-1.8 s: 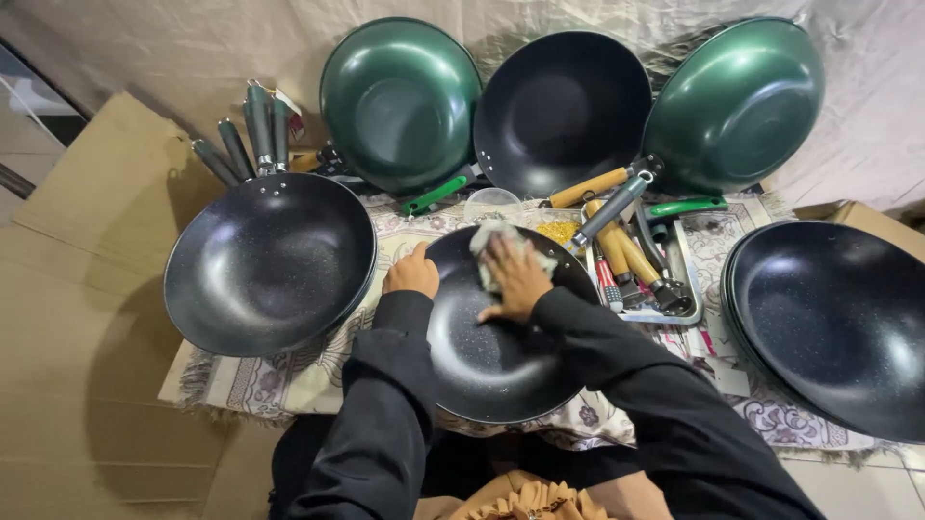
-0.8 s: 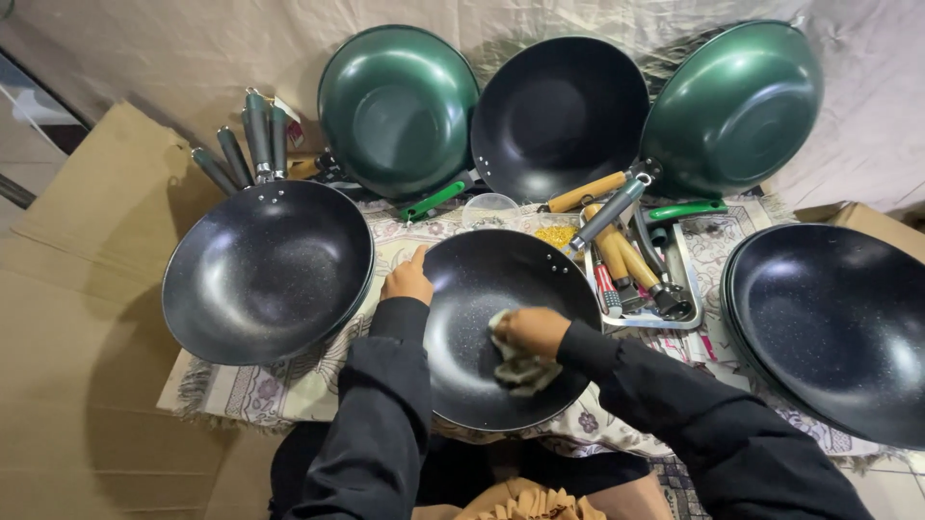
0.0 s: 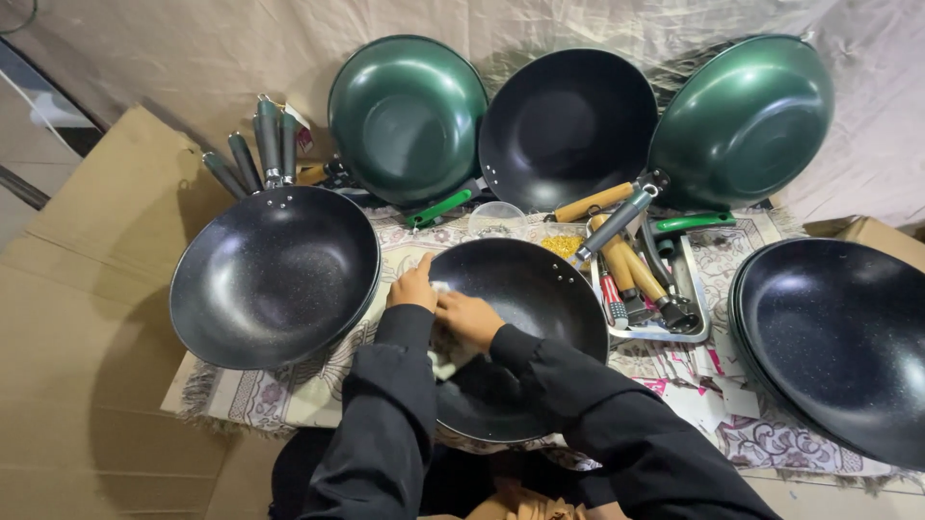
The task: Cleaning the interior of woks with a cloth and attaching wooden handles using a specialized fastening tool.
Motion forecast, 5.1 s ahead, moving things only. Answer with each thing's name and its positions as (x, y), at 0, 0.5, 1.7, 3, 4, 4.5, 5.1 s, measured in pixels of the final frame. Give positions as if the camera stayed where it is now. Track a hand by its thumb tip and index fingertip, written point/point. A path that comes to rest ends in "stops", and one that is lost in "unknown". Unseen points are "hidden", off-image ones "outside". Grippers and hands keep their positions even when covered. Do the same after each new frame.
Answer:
green wok with black interior and grey handle: (507, 339) (508, 338) (500, 338) (495, 352) stops
off-white cleaning cloth: (449, 344) (470, 274) (442, 349) (443, 392) (441, 380) (541, 319) (491, 352)
left hand: (424, 282)/(430, 254) (422, 278)/(430, 254) (422, 277)/(430, 255) (409, 297)/(429, 262) (417, 292)/(423, 264) stops
right hand: (440, 316)/(437, 318) (485, 271)/(486, 264) (430, 366)/(428, 334) (445, 409)/(438, 391) (429, 391)/(417, 359) (541, 309)/(538, 301) (494, 374)/(475, 317)

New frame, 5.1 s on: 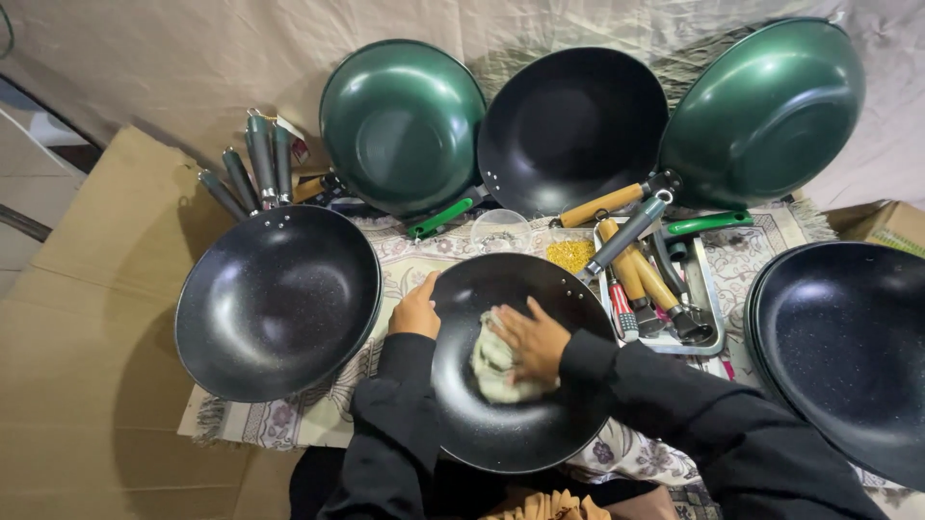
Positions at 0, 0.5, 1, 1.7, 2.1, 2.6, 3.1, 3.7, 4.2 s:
off-white cleaning cloth: (504, 361) (569, 338) (560, 266) (550, 252) (515, 288) (456, 328) (540, 407) (465, 338) (505, 431)
right hand: (509, 383)/(487, 326) (574, 345)/(573, 345) (576, 261)/(559, 246) (551, 275)/(539, 251) (545, 332)/(499, 291) (475, 367)/(431, 332) (553, 404)/(523, 398) (466, 307)/(456, 303) (507, 422)/(485, 421)

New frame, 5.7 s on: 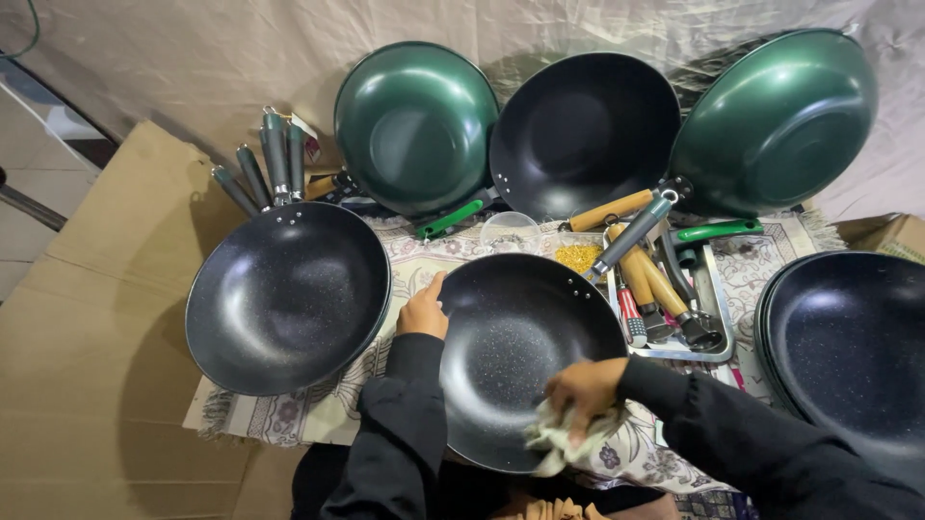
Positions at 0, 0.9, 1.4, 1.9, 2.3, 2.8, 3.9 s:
green wok with black interior and grey handle: (523, 363) (524, 361) (524, 363) (523, 359) (521, 360) (524, 359) (542, 365)
off-white cleaning cloth: (569, 430) (595, 248) (593, 252) (575, 291) (593, 304) (601, 293) (527, 312)
left hand: (433, 306)/(444, 275) (436, 302)/(443, 272) (436, 303)/(443, 274) (436, 300)/(441, 272) (436, 300)/(441, 271) (445, 304)/(436, 271) (509, 211)/(532, 197)
right hand: (572, 447)/(556, 428) (612, 233)/(597, 225) (610, 243)/(603, 234) (591, 299)/(574, 288) (600, 320)/(604, 293) (610, 308)/(613, 284) (539, 334)/(542, 298)

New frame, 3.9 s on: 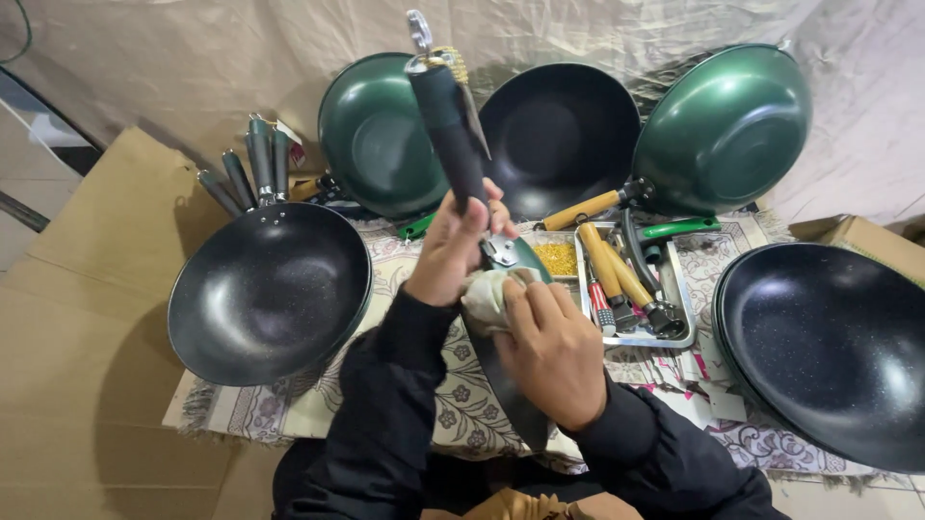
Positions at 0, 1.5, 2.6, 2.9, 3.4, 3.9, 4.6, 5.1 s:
green wok with black interior and grey handle: (509, 344) (444, 349) (443, 343) (445, 345) (451, 344) (456, 347) stops
off-white cleaning cloth: (494, 296) (450, 294) (470, 331) (448, 360) (521, 250) (530, 258) (505, 231) (531, 305)
left hand: (474, 202)/(497, 191) (431, 239)/(409, 233) (410, 229)/(392, 220) (419, 234)/(397, 221) (419, 239)/(396, 230) (423, 237)/(404, 211) (439, 248)/(419, 208) (431, 242)/(409, 204)
right hand: (506, 316)/(507, 281) (464, 298)/(451, 263) (491, 349)/(479, 311) (473, 380)/(446, 337) (523, 261)/(511, 260) (530, 274)/(520, 283) (513, 245)/(498, 238) (519, 282)/(505, 275)

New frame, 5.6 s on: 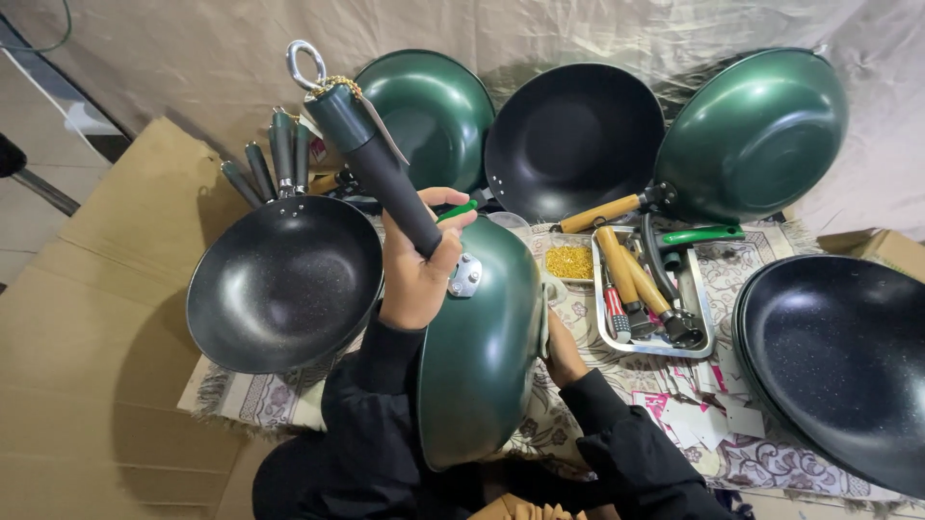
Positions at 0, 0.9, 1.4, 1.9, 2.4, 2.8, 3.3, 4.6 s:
green wok with black interior and grey handle: (478, 344) (484, 341) (465, 327) (462, 328) (451, 319) (456, 339) (461, 330) (452, 336)
off-white cleaning cloth: (548, 312) (510, 266) (517, 212) (535, 266) (442, 353) (471, 259) (525, 283) (521, 245)
left hand: (454, 232)/(436, 190) (494, 227)/(471, 160) (454, 217)/(437, 165) (435, 228)/(420, 218) (418, 217)/(398, 219) (442, 235)/(432, 225) (428, 235)/(423, 218) (422, 253)/(412, 243)
right hand: (538, 284)/(525, 275) (516, 264)/(509, 237) (523, 215)/(516, 217) (529, 250)/(520, 237) (464, 376)/(444, 332) (491, 264)/(481, 233) (527, 262)/(518, 254) (519, 251)/(505, 250)

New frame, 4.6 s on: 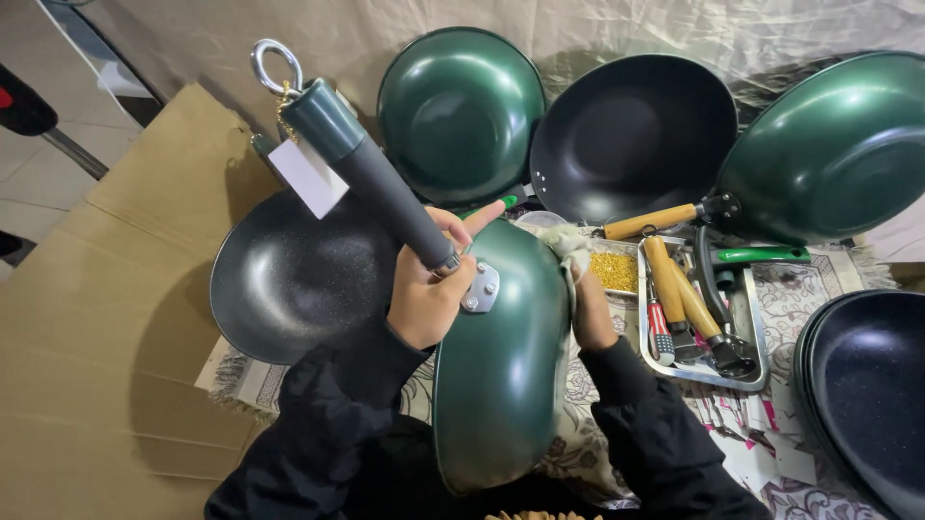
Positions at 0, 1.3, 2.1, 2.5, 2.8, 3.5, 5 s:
green wok with black interior and grey handle: (499, 355) (490, 332) (503, 338) (531, 316) (544, 307) (543, 300) (331, 226)
off-white cleaning cloth: (568, 253) (553, 385) (569, 327) hidden hidden hidden (582, 331)
left hand: (470, 260)/(463, 250) (418, 228)/(397, 215) (419, 238)/(405, 221) (437, 228)/(418, 216) (489, 260)/(470, 231) (439, 264)/(443, 238) (235, 296)/(179, 252)
right hand: (566, 260)/(549, 256) (572, 377)/(572, 340) (582, 340)/(575, 327) (636, 344)/(599, 297) (621, 339)/(625, 297) (644, 338)/(661, 301) (451, 239)/(452, 238)

